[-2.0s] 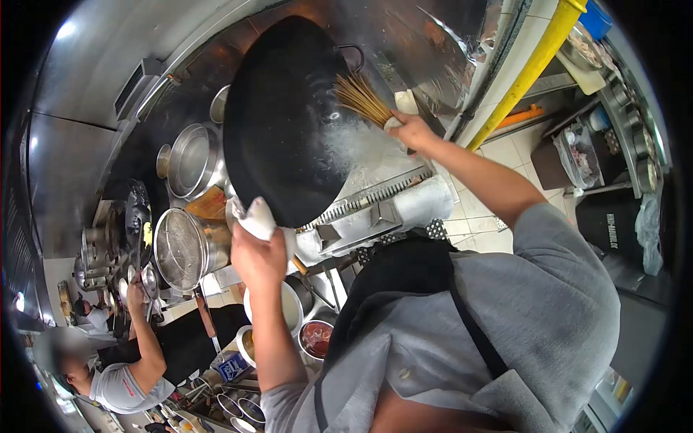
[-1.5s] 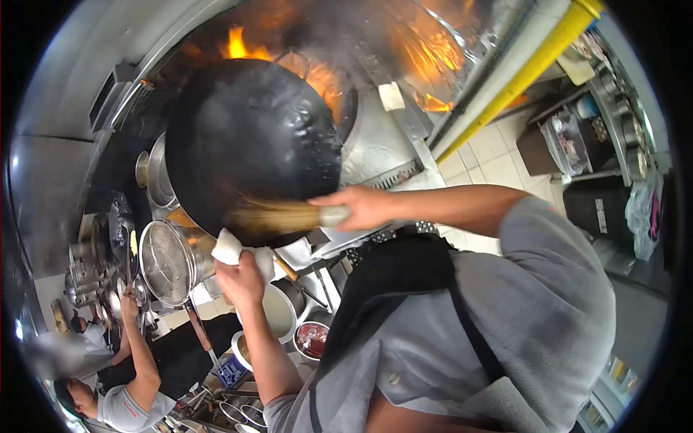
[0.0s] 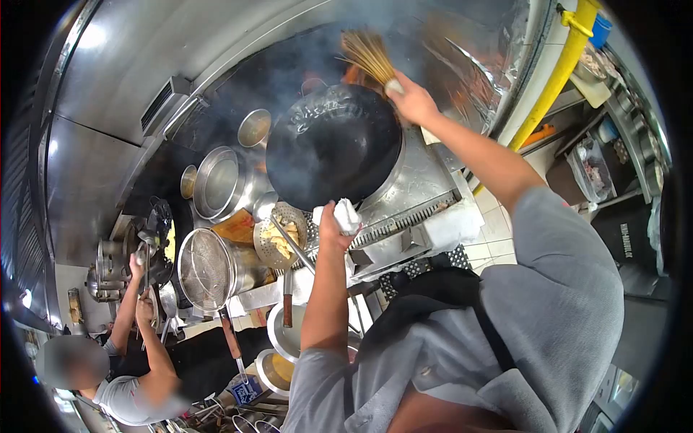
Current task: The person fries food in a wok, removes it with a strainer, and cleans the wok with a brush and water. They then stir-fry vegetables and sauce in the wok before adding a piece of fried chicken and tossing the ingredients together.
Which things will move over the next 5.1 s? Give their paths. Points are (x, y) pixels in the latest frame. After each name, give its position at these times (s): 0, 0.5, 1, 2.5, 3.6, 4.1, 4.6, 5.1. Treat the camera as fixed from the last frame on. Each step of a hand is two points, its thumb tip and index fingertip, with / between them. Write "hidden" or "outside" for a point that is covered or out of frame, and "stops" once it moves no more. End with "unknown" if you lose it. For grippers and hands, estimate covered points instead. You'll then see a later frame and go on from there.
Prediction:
black wok: (334, 146) (322, 184) (311, 182) (323, 160) stops
bamboo wok brush: (374, 63) (436, 180) stops
folded white cloth: (340, 216) (341, 277) (333, 278) (328, 319) hidden hidden (328, 273) (328, 273)
long steel ladle: (288, 236) hidden hidden (294, 237) (292, 375) (292, 367) (365, 161) (363, 142)
left hand: (333, 205)/(343, 201) (326, 261)/(334, 255) (324, 260)/(337, 256) (324, 318)/(319, 312) (355, 370)/(355, 369) (369, 349)/(368, 349) (418, 299)/(413, 300) (425, 391)/(428, 392)
right hand: (392, 97)/(400, 80) (441, 253)/(435, 245) (438, 263)/(434, 254) (323, 281)/(328, 277) (303, 379)/(302, 374) (298, 364)/(302, 375) (418, 199)/(407, 186) (401, 177)/(402, 172)

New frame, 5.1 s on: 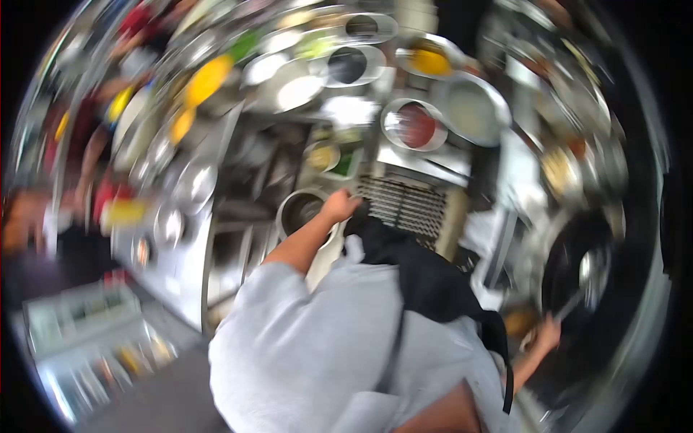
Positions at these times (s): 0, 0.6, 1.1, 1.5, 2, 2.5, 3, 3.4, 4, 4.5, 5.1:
long steel ladle: (572, 301) hidden hidden hidden hidden hidden hidden hidden hidden (577, 244) (583, 327)
small steel bowl: (142, 251) (142, 251) (140, 251) (149, 253) (154, 256) (259, 74) (286, 50) (278, 69) (274, 66) (329, 71) (594, 244)
left hand: (355, 197)/(345, 196) (162, 256)/(165, 262) (155, 250)/(145, 250) (156, 263)/(163, 268) (154, 277)/(159, 275) (250, 90)/(255, 97) (278, 72)/(281, 77) (271, 95)/(275, 96) (269, 89)/(270, 98) (304, 86)/(314, 79) (583, 230)/(585, 225)
right hand: (547, 313)/(547, 315) (558, 292)/(554, 299) (571, 145)/(582, 133) (300, 37)/(303, 35) (317, 60)/(317, 50) (284, 38)/(284, 35) outside (334, 17)/(333, 16) (311, 19)/(315, 18) (459, 155)/(463, 158) (542, 322)/(540, 325)

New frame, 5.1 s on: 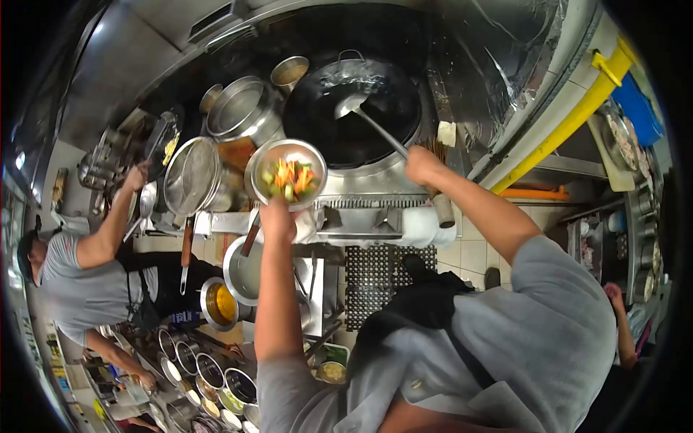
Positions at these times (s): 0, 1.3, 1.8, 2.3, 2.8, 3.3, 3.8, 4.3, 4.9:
long steel ladle: (381, 130) (415, 95) (427, 97) (428, 94) (272, 184) (221, 221) (201, 239) (214, 318) (194, 341)
small steel bowl: (289, 174) (289, 99) (292, 82) (288, 100) outside outside hidden hidden outside
left hand: (285, 195)/(283, 180) (280, 122)/(267, 116) (281, 111)/(263, 97) (280, 129)/(265, 121) outside outside (315, 410)/(323, 416) (300, 380)/(303, 388) (279, 394)/(282, 400)
right hand: (408, 165)/(413, 162) (458, 168)/(450, 150) (454, 174)/(449, 151) (452, 169)/(445, 150) (324, 183)/(316, 175) (236, 207)/(242, 210) (245, 216)/(247, 210) (298, 287)/(290, 283) (253, 321)/(250, 315)

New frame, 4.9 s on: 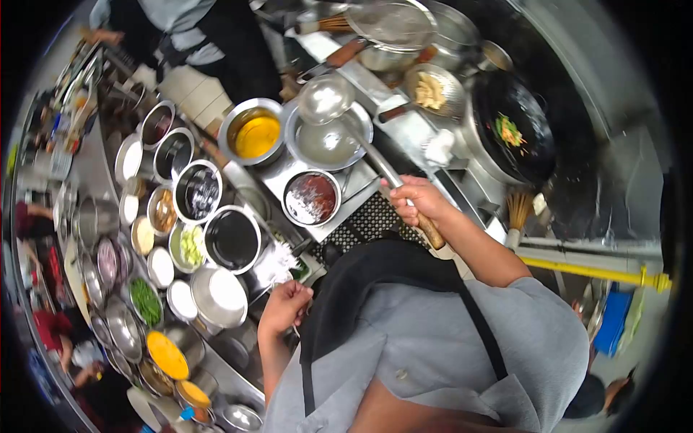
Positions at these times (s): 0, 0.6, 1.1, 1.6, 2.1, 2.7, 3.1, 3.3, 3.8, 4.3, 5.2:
long steel ladle: (370, 154) (344, 213) (343, 220) (343, 222) (353, 220) (351, 219) (410, 217) (491, 203) (551, 171) (555, 171) (535, 74)
left hand: (310, 290)/(303, 299) (302, 297)/(295, 305) (304, 302)/(296, 310) (302, 305)/(295, 313) (303, 301)/(298, 307) (307, 298)/(301, 305) (344, 278)/(336, 284) (396, 256)/(391, 259) (461, 228)/(464, 229) (424, 208)/(422, 208) (376, 195)/(376, 187)
right hand: (394, 192)/(383, 182) (381, 240)/(376, 234) (373, 244)/(368, 235) (368, 242)/(371, 242) (381, 244)/(382, 242) (385, 243)/(382, 241) (452, 249)/(435, 246) (530, 245)/(512, 240) (552, 204)/(548, 198) (551, 209)/(554, 198) (532, 98)/(533, 100)

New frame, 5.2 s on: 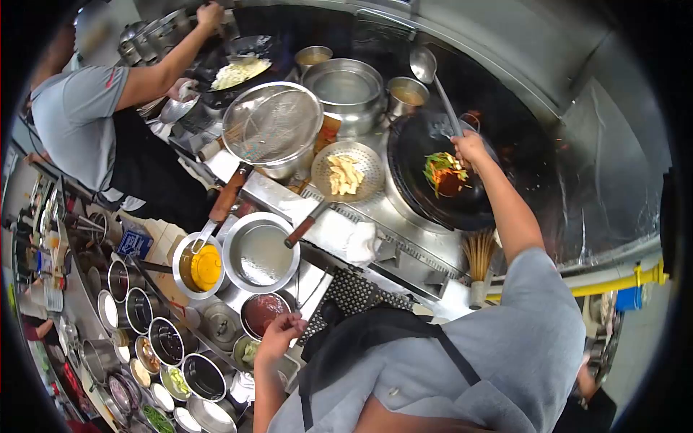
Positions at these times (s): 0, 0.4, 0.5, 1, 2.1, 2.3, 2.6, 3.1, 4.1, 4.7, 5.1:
long steel ladle: (445, 105) (419, 104) (423, 100) (421, 118) (303, 137) (307, 135) (317, 137) (340, 142) (342, 127) (341, 124) (345, 99)
wire mesh strainer with wooden handle: (273, 123) (273, 123) (273, 123) (273, 122) (195, 184) (195, 184) (196, 172) (214, 126) (271, 129) (272, 128) (273, 111)
piece of fried chicken: hidden hidden hidden hidden (266, 144) (263, 149) (267, 148) (283, 145) (259, 134) (259, 137) (271, 119)
left hand: (299, 327)/(300, 317) (296, 344)/(293, 334) (289, 333)/(288, 320) (255, 189)/(256, 195) (211, 295)/(213, 293) (212, 291)/(213, 290) (214, 278)/(215, 278) (227, 220)/(227, 219) (276, 194)/(279, 198) (277, 194)/(280, 199) (278, 180)/(281, 184)
right hand: (449, 138)/(452, 138) (418, 110)/(419, 109) (440, 121)/(440, 118) (436, 169)/(436, 165) (306, 134)/(310, 132) (312, 123)/(321, 124) (334, 119)/(338, 136) (368, 132)/(369, 147) (373, 160)/(379, 164) (371, 155)/(376, 161) (383, 145)/(383, 151)

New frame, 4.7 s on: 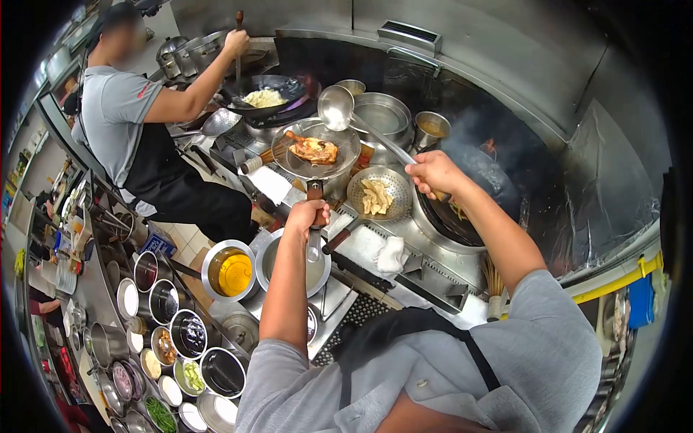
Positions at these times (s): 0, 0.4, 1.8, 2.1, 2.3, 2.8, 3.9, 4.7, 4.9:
long steel ladle: (384, 142) (389, 122) (394, 166) (416, 165) (440, 195) outside (304, 401) (256, 432) outside
wire mesh strainer with wooden handle: (316, 148) (318, 133) (327, 145) (319, 144) stops
piece of fried chicken: (313, 149) (325, 134) (338, 133) (346, 127) (333, 195) outside outside stops
left hand: (324, 200)/(326, 204) (328, 185)/(330, 189) (327, 197)/(328, 202) (329, 197)/(337, 203) (305, 303)/(313, 300) outside (324, 423)/(326, 419) outside (235, 432)/outside
right hand: (407, 168)/(412, 172) (417, 159)/(417, 164) (435, 182)/(426, 190) (467, 183)/(455, 191) (514, 203)/(499, 211) outside (373, 424)/(353, 414) outside/(278, 428) outside/(279, 432)

